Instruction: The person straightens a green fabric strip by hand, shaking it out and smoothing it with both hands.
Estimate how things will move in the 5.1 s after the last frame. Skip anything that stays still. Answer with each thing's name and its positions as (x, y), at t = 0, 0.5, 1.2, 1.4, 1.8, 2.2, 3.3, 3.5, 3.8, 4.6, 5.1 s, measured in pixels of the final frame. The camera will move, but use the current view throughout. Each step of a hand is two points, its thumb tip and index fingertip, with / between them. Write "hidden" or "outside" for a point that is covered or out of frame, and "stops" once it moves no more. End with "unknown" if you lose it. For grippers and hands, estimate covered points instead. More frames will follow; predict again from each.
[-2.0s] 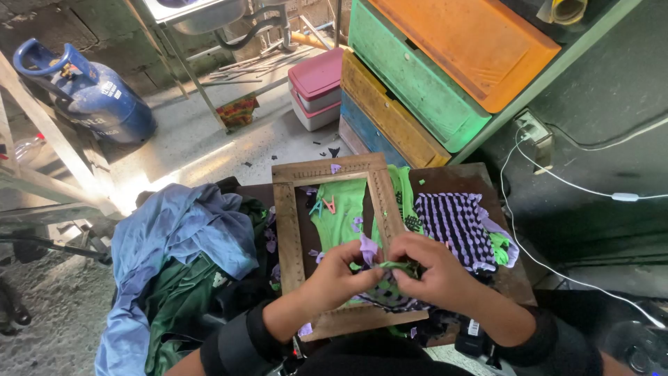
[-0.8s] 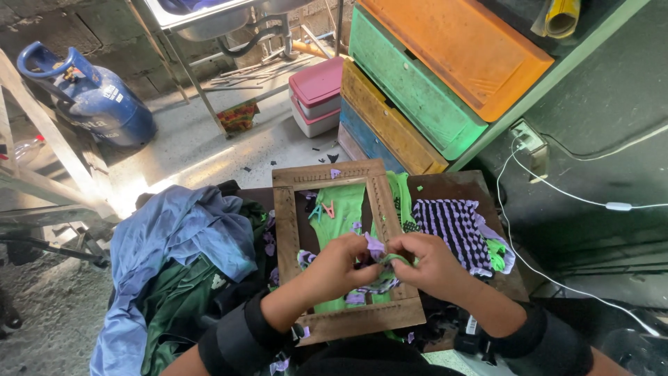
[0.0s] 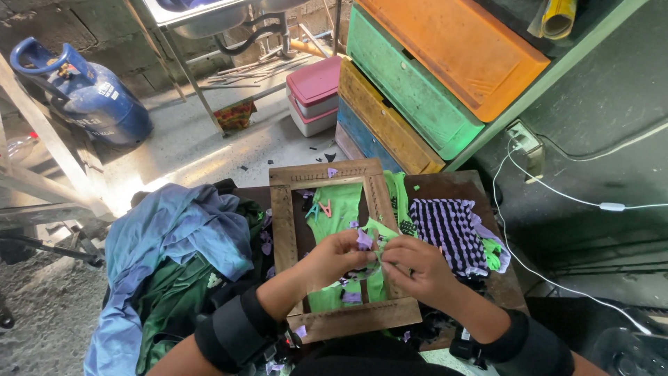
green, purple and black woven fabric mat: (365, 265) (365, 266) (363, 271) (364, 272) (380, 259) (374, 244) (390, 267) (399, 275) (395, 276) (396, 268) (389, 275)
left hand: (371, 256)/(377, 250) (376, 249)/(369, 244) (372, 261)/(373, 248) (372, 261)/(368, 250) (383, 258)/(376, 243) (398, 253)/(386, 245) (386, 263)/(393, 242) (390, 261)/(397, 243) (387, 254)/(393, 235) (368, 249)/(375, 229) (373, 254)/(379, 241)
right hand: (386, 269)/(385, 260) (389, 252)/(387, 249) (385, 256)/(383, 244) (387, 256)/(387, 246) (394, 253)/(396, 242) (408, 260)/(414, 250) (416, 255)/(418, 250) (415, 241)/(410, 240) (413, 237)/(408, 237) (454, 218)/(439, 222) (407, 250)/(400, 239)

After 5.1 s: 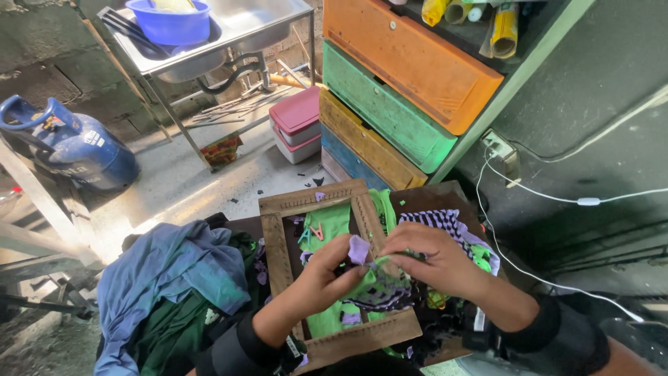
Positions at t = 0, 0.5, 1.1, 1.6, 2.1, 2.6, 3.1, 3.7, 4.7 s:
green, purple and black woven fabric mat: (380, 290) (380, 292) (377, 303) (356, 288) (348, 283) (356, 290) (372, 284) (363, 295) (375, 289)
left hand: (363, 272)/(367, 259) (362, 280)/(361, 265) (369, 283)/(374, 275) (350, 261)/(355, 256) (366, 268)/(369, 255) (365, 251)/(363, 240) (369, 261)/(366, 242) (368, 258)/(369, 244) (368, 274)/(366, 269)
right hand: (394, 264)/(386, 255) (413, 243)/(416, 246) (386, 284)/(390, 278) (385, 255)/(392, 269) (378, 253)/(362, 244) (374, 256)/(367, 263) (375, 249)/(376, 253) (378, 259)/(370, 250) (382, 270)/(379, 261)

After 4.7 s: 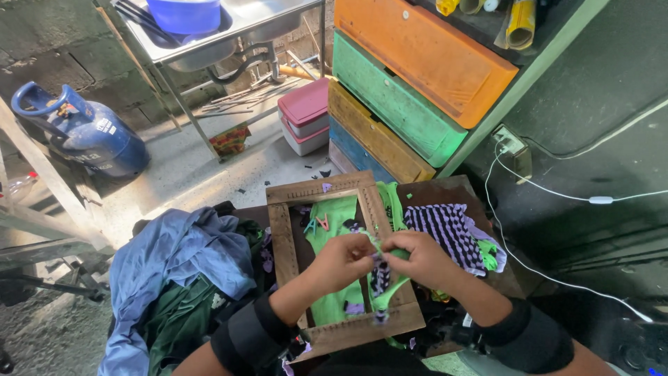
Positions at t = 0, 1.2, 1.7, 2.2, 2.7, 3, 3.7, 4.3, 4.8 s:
green, purple and black woven fabric mat: (380, 277) (361, 295) (374, 301) (362, 287) (356, 271) (369, 283) (384, 271) (394, 337) (390, 331)
left hand: (373, 262)/(371, 258) (368, 367)/(351, 361) outside (355, 278)/(352, 275) (365, 261)/(364, 261) (361, 269)/(356, 267) (378, 276)/(371, 245) (374, 359)/(376, 332) (380, 352)/(382, 324)
right hand: (387, 259)/(384, 250) (449, 362)/(473, 356) outside/(486, 374) (434, 291)/(440, 301) (389, 277)/(393, 275) (397, 258)/(403, 270) (384, 269)/(382, 250) (447, 333)/(436, 309) (455, 349)/(449, 341)

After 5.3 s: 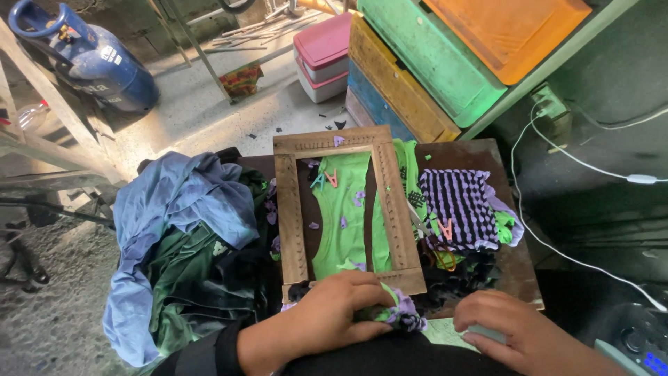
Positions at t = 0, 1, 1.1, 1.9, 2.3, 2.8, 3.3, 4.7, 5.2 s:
green, purple and black woven fabric mat: (397, 310) (401, 297) (401, 297) (401, 295) (402, 296) (376, 278) (406, 266) (398, 278) (395, 257)
orange-handled scissors: (432, 242) (432, 242) (432, 242) (432, 242) (432, 242) (432, 242) (432, 242) (432, 242) (436, 229)
left hand: (383, 332)/(389, 306) (400, 283)/(396, 269) (399, 279)/(391, 270) (373, 298)/(382, 286) (383, 296)/(388, 282) (385, 254)/(380, 251) (385, 241)/(384, 232) (381, 262)/(380, 257) (388, 253)/(390, 243)
right hand: (468, 341)/(463, 331) (400, 269)/(404, 257) (405, 264)/(400, 245) (428, 305)/(419, 292) (421, 299)/(414, 287) (407, 271)/(395, 254) (396, 269)/(392, 249) (449, 224)/(446, 217) (430, 254)/(435, 234)

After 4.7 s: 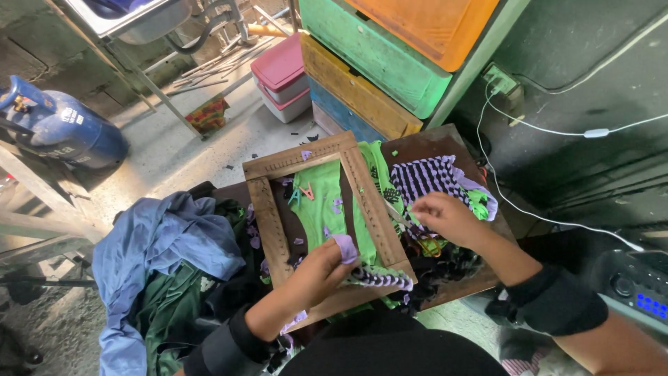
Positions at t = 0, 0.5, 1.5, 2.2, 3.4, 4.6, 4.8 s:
green, purple and black woven fabric mat: (374, 276) (367, 256) (337, 242) (339, 242) (340, 254) (335, 259) (337, 261)
orange-handled scissors: (411, 230) (405, 224) (407, 240) (402, 239) (400, 253) (383, 251) (380, 249)
left hand: (355, 264)/(355, 260) (360, 254)/(360, 245) (328, 210)/(331, 209) (344, 215)/(347, 214) (346, 226)/(351, 228) stops
right hand: (417, 217)/(413, 211) (411, 249)/(412, 229) (438, 262)/(414, 230) (432, 256)/(405, 228) (419, 265)/(393, 250) (400, 271)/(376, 247) (397, 272)/(373, 247)

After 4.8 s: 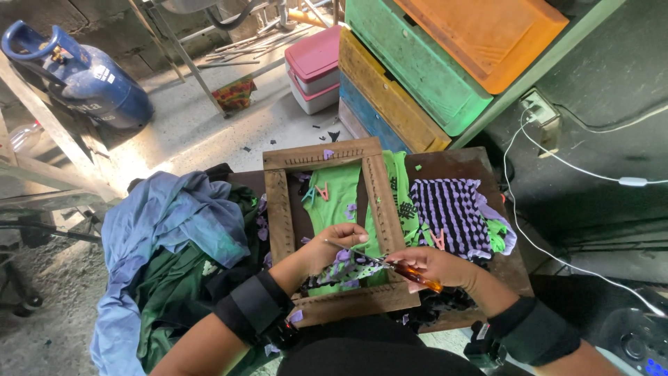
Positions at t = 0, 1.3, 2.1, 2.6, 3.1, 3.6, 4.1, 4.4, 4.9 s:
green, purple and black woven fabric mat: (347, 270) (342, 284) (327, 285) (336, 286) (350, 299) (350, 302) (334, 270) (344, 253) (342, 249)
orange-handled scissors: (392, 265) (368, 250) (415, 257) (409, 272) (405, 273) (410, 281) (428, 234) (422, 243) (414, 243)
left hand: (365, 235)/(367, 239) (337, 271)/(334, 260) (339, 245)/(336, 249) (353, 250)/(350, 254) (361, 253)/(363, 261) (373, 256)/(368, 269) (329, 208)/(330, 202) (280, 238)/(282, 231) (343, 289)/(346, 278)
right hand: (406, 292)/(385, 261) (366, 274)/(360, 242) (431, 295)/(413, 253) (426, 306)/(409, 271) (420, 307)/(394, 262) (431, 320)/(401, 276) (432, 266)/(426, 223) (435, 267)/(432, 246) (423, 269)/(424, 245)

